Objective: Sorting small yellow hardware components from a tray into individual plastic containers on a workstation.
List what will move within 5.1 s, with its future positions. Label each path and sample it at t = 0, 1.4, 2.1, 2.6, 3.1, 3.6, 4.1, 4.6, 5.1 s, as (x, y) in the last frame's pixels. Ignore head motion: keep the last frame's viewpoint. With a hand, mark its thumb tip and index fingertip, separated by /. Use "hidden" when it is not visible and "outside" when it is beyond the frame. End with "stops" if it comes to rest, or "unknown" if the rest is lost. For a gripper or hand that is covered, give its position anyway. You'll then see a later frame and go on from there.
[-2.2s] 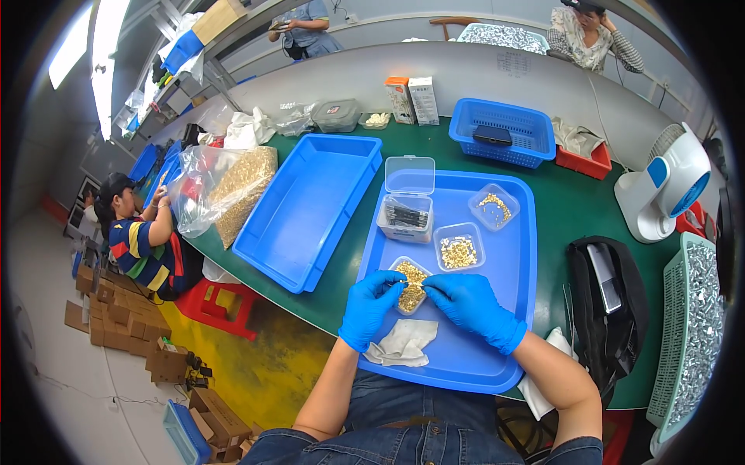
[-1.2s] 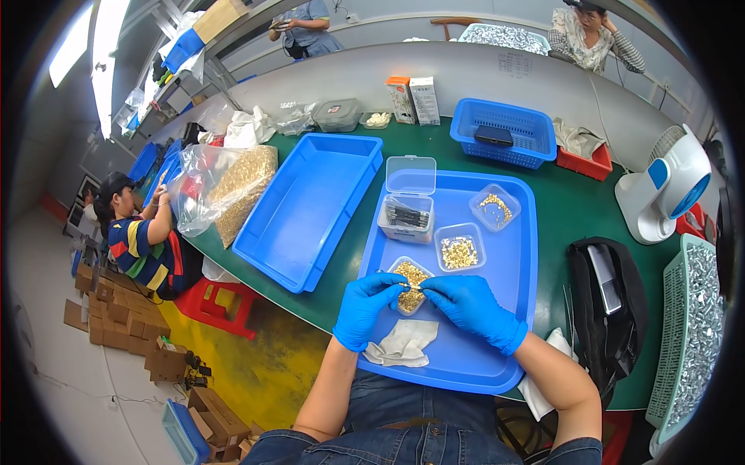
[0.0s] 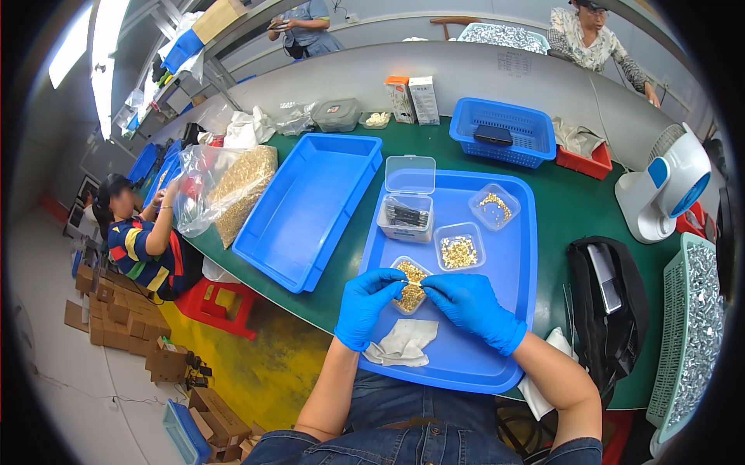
thin metal pin: (414, 284) (415, 282) (426, 272) (416, 285) stops
row of small gold rings: (414, 284) (414, 282) (425, 272) (416, 285) stops
left hand: (399, 285)/(402, 274) (401, 281)/(399, 258) (406, 292)/(409, 279) (397, 285)/(400, 276) stops

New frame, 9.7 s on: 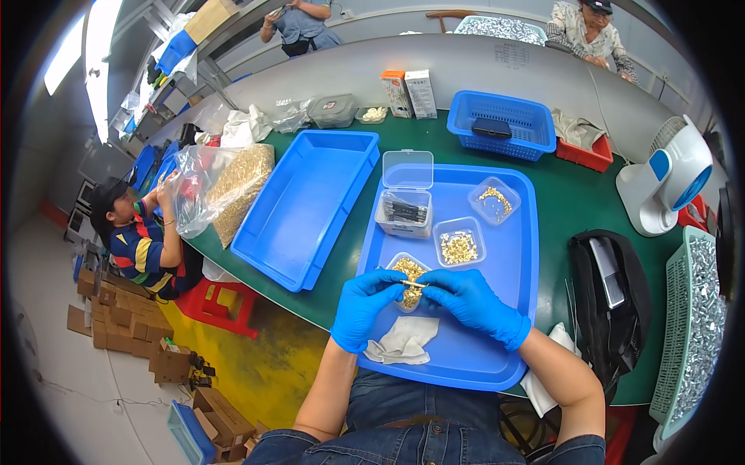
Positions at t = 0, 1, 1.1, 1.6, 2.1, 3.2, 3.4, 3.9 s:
thin metal pin: (413, 284) (414, 282) (414, 282) (418, 279) (473, 241) (427, 279) stops
row of small gold rings: (413, 284) (414, 282) (414, 282) (418, 279) (472, 242) hidden hidden hidden
left hand: (401, 291)/(403, 277) (398, 285)/(397, 265) (400, 285)/(399, 265) (405, 283)/(407, 267) (412, 276)/(415, 268) (407, 282)/(407, 264) stops
right hand: (426, 292)/(417, 284) (427, 293)/(421, 281) (426, 293)/(422, 280) (427, 292)/(425, 278) (476, 246)/(475, 234) (435, 286)/(430, 277) stops

